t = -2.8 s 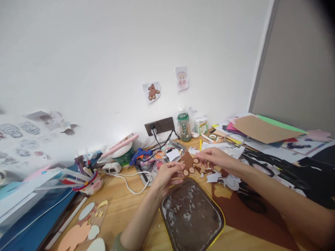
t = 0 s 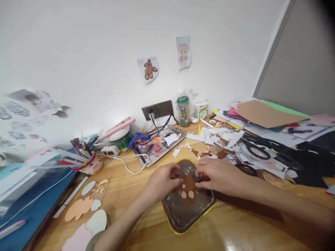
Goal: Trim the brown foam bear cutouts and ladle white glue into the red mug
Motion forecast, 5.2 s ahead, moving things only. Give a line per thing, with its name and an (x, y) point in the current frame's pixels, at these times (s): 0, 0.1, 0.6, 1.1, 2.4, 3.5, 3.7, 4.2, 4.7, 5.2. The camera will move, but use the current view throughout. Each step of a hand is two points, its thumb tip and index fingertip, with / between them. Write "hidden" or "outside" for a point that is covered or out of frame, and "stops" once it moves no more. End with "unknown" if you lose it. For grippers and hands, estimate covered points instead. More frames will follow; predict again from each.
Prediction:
brown foam bear cutout: (188, 184) (187, 183) (189, 178) (187, 176) (188, 177) (186, 177) (185, 176) (177, 176) (174, 177) (171, 173)
small beige foam oval: (184, 195) hidden hidden hidden (187, 181) (182, 188) (182, 188) (172, 189) (169, 190) (168, 185)
small beige foam oval: (191, 195) (191, 195) (190, 188) (189, 186) (189, 187) (190, 187) (191, 184) (181, 185) (179, 186) (180, 192)
left hand: (182, 182)/(182, 173) (189, 193)/(183, 179) (182, 184)/(184, 181) (179, 180)/(182, 182) (183, 181)/(186, 179) (184, 175)/(181, 171) (184, 169)/(181, 166) (175, 169)/(173, 165) (174, 169)/(172, 166) (171, 165)/(168, 162)
right hand: (201, 183)/(201, 180) (200, 188)/(201, 183) (198, 180)/(199, 182) (196, 177)/(195, 183) (197, 179)/(198, 182) (194, 174)/(192, 180) (193, 170)/(189, 173) (195, 180)/(193, 185) (188, 170)/(186, 175) (181, 180)/(181, 182)

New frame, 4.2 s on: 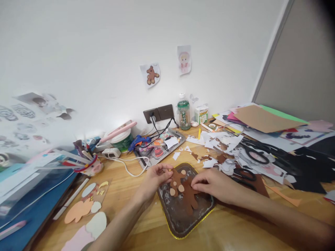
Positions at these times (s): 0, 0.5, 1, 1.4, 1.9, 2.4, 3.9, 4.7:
yellow-rimmed metal tray: (186, 200) (186, 200) (186, 200) (186, 200) (186, 200) (186, 200) (143, 199) (133, 200)
brown foam bear cutout: (177, 179) (174, 180) (172, 175) (171, 176) (172, 175) (173, 182) (136, 185) (136, 185)
plain brown foam bear cutout: (190, 195) (187, 200) (187, 200) (187, 200) (188, 200) (189, 200) (142, 199) (142, 199)
small beige foam oval: (172, 192) (170, 192) (170, 187) (159, 190) (145, 194) (131, 198) stops
small beige foam oval: (181, 188) (179, 189) (154, 195) (133, 201) stops
brown foam sheet: (247, 188) (247, 188) (247, 188) (247, 188) (247, 188) (247, 188) (247, 188) (236, 191)
left hand: (175, 172)/(173, 168) (174, 172)/(172, 169) (171, 168)/(168, 165) (173, 169)/(170, 166) (170, 168)/(168, 166) (170, 173)/(170, 173) (174, 222)/(179, 199) (162, 219)/(170, 202)
right hand: (194, 183)/(193, 188) (188, 173)/(185, 178) (180, 183)/(181, 185) (176, 187)/(175, 184) (177, 195)/(178, 188) (191, 185)/(191, 193) unknown

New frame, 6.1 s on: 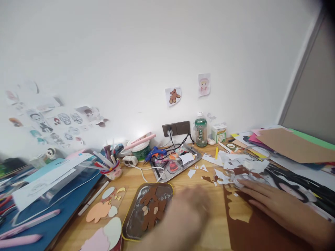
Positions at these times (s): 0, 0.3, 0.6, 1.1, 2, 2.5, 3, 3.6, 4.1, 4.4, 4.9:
pink hair straightener: (139, 142) (140, 141) (143, 141) (211, 143) (233, 161) (254, 154) (240, 162) (235, 171) (233, 174) (236, 173) (233, 171)
flat dark red box: (110, 244) (110, 244) (110, 244) (110, 244) (110, 244) (110, 244) (110, 244) outside outside (213, 236) (216, 207)
pink foam cutout: (96, 243) (96, 243) (96, 243) (96, 243) (96, 243) (96, 243) (96, 243) (96, 243) outside (203, 225) (210, 202)
large white foam oval: (113, 231) (113, 231) (113, 231) (113, 231) (113, 231) (113, 231) (113, 231) (113, 231) outside (213, 213) (217, 192)
left hand: (202, 205)/(207, 195) (138, 146)/(135, 143) (137, 146)/(135, 144) (203, 163)/(196, 154) (237, 184)/(223, 174) (244, 196)/(238, 186) unknown
right hand: (252, 198)/(240, 187) (254, 197)/(240, 188) (251, 197)/(234, 190) (208, 148)/(195, 146) (248, 167)/(227, 170) (253, 159)/(245, 159) (237, 171)/(234, 172) (234, 179)/(231, 182) (232, 182)/(229, 185) (234, 182)/(230, 182) (232, 178)/(229, 178)

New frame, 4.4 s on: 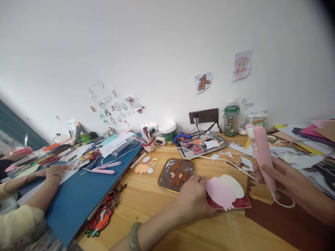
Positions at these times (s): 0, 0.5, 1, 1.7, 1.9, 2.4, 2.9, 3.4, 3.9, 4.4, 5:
yellow-rimmed metal tray: (176, 176) (176, 176) (178, 179) (163, 180) stops
pink hair straightener: (263, 158) (262, 157) (261, 156) (264, 151) (290, 134) (265, 132) (238, 135) (257, 131) (235, 139) (226, 148) (227, 146)
flat dark red box: (228, 197) (235, 180) (228, 173) (228, 173) (226, 174) (215, 180) (212, 182) stops
pink foam cutout: (220, 192) (230, 179) (229, 172) (229, 172) (229, 172) (229, 172) (217, 178) (218, 175) (212, 140) (219, 146) (219, 145)
large white foam oval: (232, 187) (239, 171) (224, 153) stops
left hand: (225, 217)/(210, 182) (236, 196)/(220, 176) (234, 193)/(216, 165) (211, 195)/(197, 167) (220, 192)/(207, 164) (205, 192)/(203, 174) (210, 174)/(205, 165) (212, 173)/(211, 164) (211, 142)/(209, 142) (219, 149)/(214, 150) (217, 147)/(211, 151)
right hand: (259, 164)/(256, 166) (258, 161)/(256, 163) (259, 161)/(255, 163) (261, 156)/(257, 159) (276, 145)/(272, 143) (256, 146)/(264, 137) (237, 149)/(241, 139) (248, 140)/(253, 138) (238, 149)/(232, 142) (233, 157)/(227, 158) (235, 153)/(233, 157)

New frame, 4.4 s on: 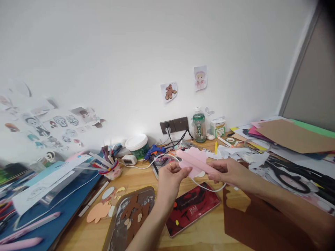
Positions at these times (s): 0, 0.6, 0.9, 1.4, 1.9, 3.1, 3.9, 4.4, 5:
pink hair straightener: (200, 164) (201, 161) (203, 156) (215, 151) (209, 164) (198, 173) (204, 154) (212, 154) (200, 164)
pink foam cutout: (193, 162) (193, 160) (191, 162) (183, 169) (184, 166) (179, 163) (176, 157) (182, 160) (190, 163)
left hand: (193, 167)/(188, 168) (191, 165)/(185, 170) (189, 165)/(183, 169) (181, 165)/(177, 157) (182, 161)/(177, 161) (177, 161)/(172, 154) (174, 159)/(170, 152) (180, 163)/(176, 157) (187, 166)/(184, 162)
right hand: (209, 175)/(203, 175) (211, 170)/(208, 172) (213, 163)/(213, 169) (221, 155)/(217, 164) (214, 169)/(210, 177) (212, 175)/(206, 159) (213, 164)/(208, 157) (217, 158)/(213, 170) (210, 174)/(201, 170)

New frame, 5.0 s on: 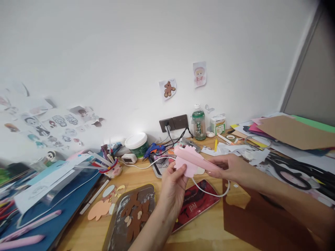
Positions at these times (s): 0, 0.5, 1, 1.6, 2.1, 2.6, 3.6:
pink hair straightener: (199, 162) (201, 160) (203, 155) (203, 155) (198, 162) (201, 158) (205, 153)
right hand: (209, 171)/(201, 167) (211, 169)/(209, 171) (212, 162)/(210, 165) (212, 163)/(207, 163) (209, 173)/(205, 172) (210, 169)/(204, 166) (214, 161)/(209, 161)

